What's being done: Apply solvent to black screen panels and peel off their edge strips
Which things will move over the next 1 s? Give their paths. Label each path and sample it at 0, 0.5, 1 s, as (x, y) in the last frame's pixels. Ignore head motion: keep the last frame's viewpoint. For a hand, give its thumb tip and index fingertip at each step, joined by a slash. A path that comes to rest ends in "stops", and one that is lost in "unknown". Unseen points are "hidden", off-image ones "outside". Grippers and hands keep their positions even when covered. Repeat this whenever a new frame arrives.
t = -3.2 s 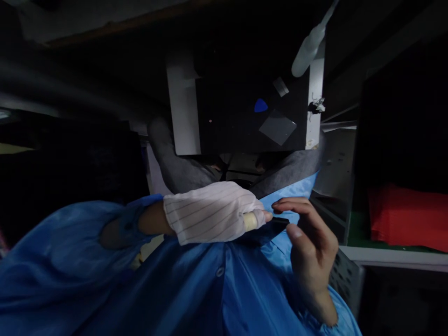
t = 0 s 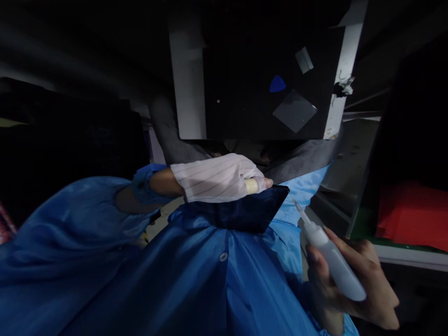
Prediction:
translucent white solvent squeeze bottle: (335, 261) (352, 261) (343, 35)
black screen panel: (244, 212) (244, 212) (233, 223)
left hand: (269, 182)/(238, 183) (271, 183)/(238, 184) (270, 190)/(231, 192)
right hand: (298, 244)/(306, 226) (340, 238)/(349, 220) (324, 59)/(332, 50)

